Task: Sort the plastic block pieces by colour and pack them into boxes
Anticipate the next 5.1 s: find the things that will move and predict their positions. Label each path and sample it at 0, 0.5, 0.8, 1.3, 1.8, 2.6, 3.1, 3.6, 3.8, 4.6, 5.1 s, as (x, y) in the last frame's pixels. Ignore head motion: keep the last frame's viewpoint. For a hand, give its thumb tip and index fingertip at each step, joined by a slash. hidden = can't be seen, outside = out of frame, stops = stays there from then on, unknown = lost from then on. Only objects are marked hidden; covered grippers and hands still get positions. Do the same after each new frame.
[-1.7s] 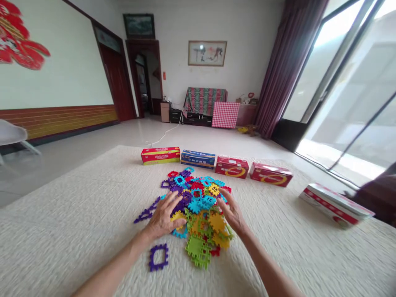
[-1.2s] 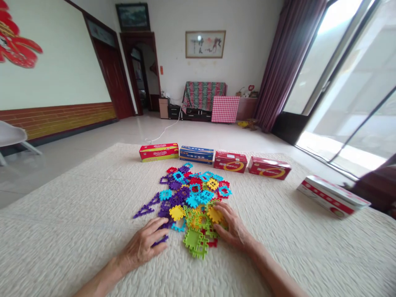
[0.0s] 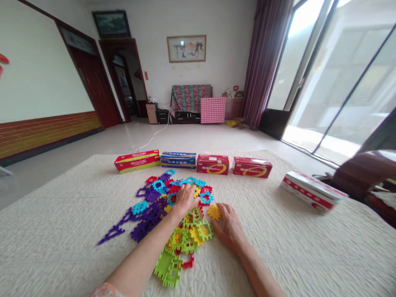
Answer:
solid yellow square piece: (214, 212) (233, 206) (248, 202) hidden hidden hidden hidden hidden hidden hidden hidden
yellow four-hole square piece: (197, 192) (216, 205) (232, 201) (242, 196) (242, 196) (242, 196) (242, 196) (242, 196) (242, 196) hidden hidden
left hand: (197, 197)/(196, 191) (215, 211)/(220, 198) (230, 207)/(236, 195) (231, 198)/(239, 187) (161, 191)/(165, 189) (168, 205)/(169, 195) (158, 200)/(164, 197) (155, 201)/(157, 197) (153, 202)/(158, 197) (161, 206)/(162, 204) (158, 205)/(162, 204)
right hand: (215, 219)/(215, 206) (235, 212)/(234, 199) (249, 207)/(248, 195) (248, 205)/(243, 193) (242, 199)/(242, 191) (166, 218)/(161, 212) (174, 226)/(160, 216) (172, 215)/(175, 209) (182, 209)/(186, 202) (221, 195)/(224, 193) (229, 192)/(229, 188)

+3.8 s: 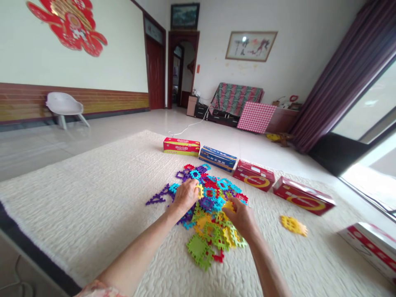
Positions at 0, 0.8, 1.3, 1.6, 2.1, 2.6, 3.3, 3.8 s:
yellow square frame piece: (199, 191) hidden hidden (199, 189) (205, 184) (224, 197) (285, 218) hidden
left hand: (195, 188)/(199, 185) (199, 194)/(199, 193) (196, 192)/(198, 193) (195, 185)/(200, 183) (198, 181)/(203, 177) (220, 197)/(223, 192) (203, 211)/(206, 215) (196, 205)/(201, 207)
right hand: (222, 206)/(225, 200) (267, 211)/(267, 210) (274, 211)/(273, 207) (232, 204)/(230, 205) (235, 199)/(232, 201) (234, 198)/(230, 199) (281, 211)/(281, 211) (232, 245)/(226, 228)

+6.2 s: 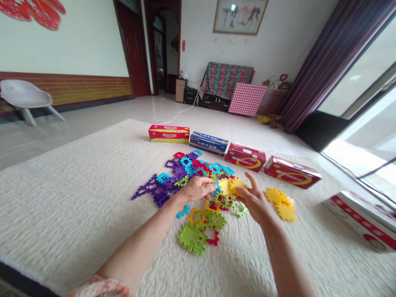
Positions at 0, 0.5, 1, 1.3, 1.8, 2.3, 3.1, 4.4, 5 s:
red square frame piece: (212, 237) (212, 237) (212, 237) (212, 237) (212, 237) (212, 237) (210, 214) (197, 205) (197, 205)
solid yellow square piece: (224, 186) (258, 199) (258, 198) (258, 198) (258, 198) hidden hidden hidden hidden
yellow square frame piece: hidden hidden (193, 180) (192, 180) (205, 183) (257, 189) hidden hidden hidden
left hand: (216, 187)/(217, 188) (205, 198)/(209, 190) (187, 177)/(190, 174) (187, 177)/(189, 175) (199, 183)/(199, 182) (211, 209)/(215, 205) (200, 229)/(204, 224) (273, 204)/(272, 193) (156, 163)/(156, 164)
right hand: (238, 185)/(244, 173) (271, 190)/(277, 184) (196, 214)/(196, 210) (202, 217)/(199, 216) (213, 188)/(212, 186) (257, 184)/(258, 183) (225, 208)/(224, 195) (284, 188)/(282, 183) (233, 177)/(232, 171)

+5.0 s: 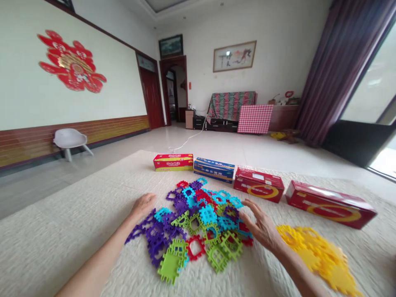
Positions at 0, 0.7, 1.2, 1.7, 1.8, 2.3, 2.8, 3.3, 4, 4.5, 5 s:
left hand: (156, 195)/(158, 196) (196, 179)/(197, 182) (208, 181)/(209, 184) (178, 184)/(181, 182) (167, 192)/(170, 190) (197, 204)/(197, 196) (340, 265)/(318, 234) (308, 252)/(312, 241) (335, 263)/(325, 234) (292, 229)/(293, 237) (292, 229)/(294, 237)
right hand: (243, 213)/(241, 204) (242, 200)/(240, 200) (241, 202)/(238, 201) (242, 202)/(239, 201) (242, 202)/(239, 201) (302, 231)/(291, 222) (353, 263)/(335, 245) (353, 275)/(327, 247) (357, 265)/(337, 247) (320, 240)/(313, 234) (337, 231)/(329, 226)

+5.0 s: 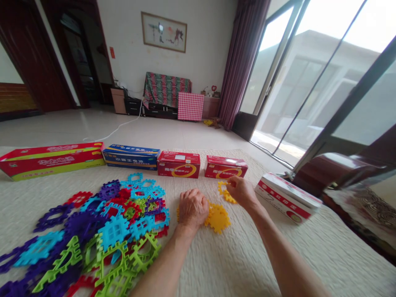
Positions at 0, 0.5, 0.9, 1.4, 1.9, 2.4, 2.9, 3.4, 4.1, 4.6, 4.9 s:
solid yellow square piece: (218, 218) (218, 218) (218, 218) (218, 219) (231, 192) (229, 193) hidden hidden hidden hidden hidden
yellow four-hole square piece: hidden hidden hidden hidden (222, 220) (222, 219) (230, 211) (230, 193) hidden hidden hidden
yellow four-hole square piece: hidden hidden hidden hidden hidden hidden (217, 212) (217, 212) (226, 206) (230, 192) (230, 193)
left hand: (202, 197)/(204, 204) (202, 197)/(204, 205) (197, 191)/(202, 191) (195, 194)/(198, 195) (194, 193)/(198, 194) (194, 194)/(198, 194) (194, 194)/(198, 194) (194, 194)/(198, 194) (195, 195)/(198, 194) (194, 194)/(198, 193) (186, 191)/(191, 185)
right hand: (229, 187)/(226, 185) (234, 191)/(232, 187) (225, 197)/(227, 186) (217, 228)/(216, 209) (229, 196)/(232, 189) (224, 225)/(219, 209) (230, 216)/(221, 201) (235, 197)/(227, 185) (232, 213)/(221, 202) (237, 196)/(226, 185) (205, 221)/(199, 205)

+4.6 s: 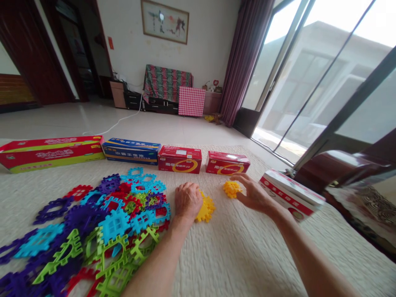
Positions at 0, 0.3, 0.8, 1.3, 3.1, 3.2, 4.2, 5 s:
solid yellow square piece: (205, 209) (205, 207) (224, 190) (232, 189) hidden hidden hidden hidden
left hand: (195, 190)/(199, 189) (187, 186)/(193, 180) (188, 185)/(192, 180) stops
right hand: (239, 192)/(228, 181) (207, 216)/(200, 200) (220, 194)/(219, 183) (233, 185)/(235, 178) unknown

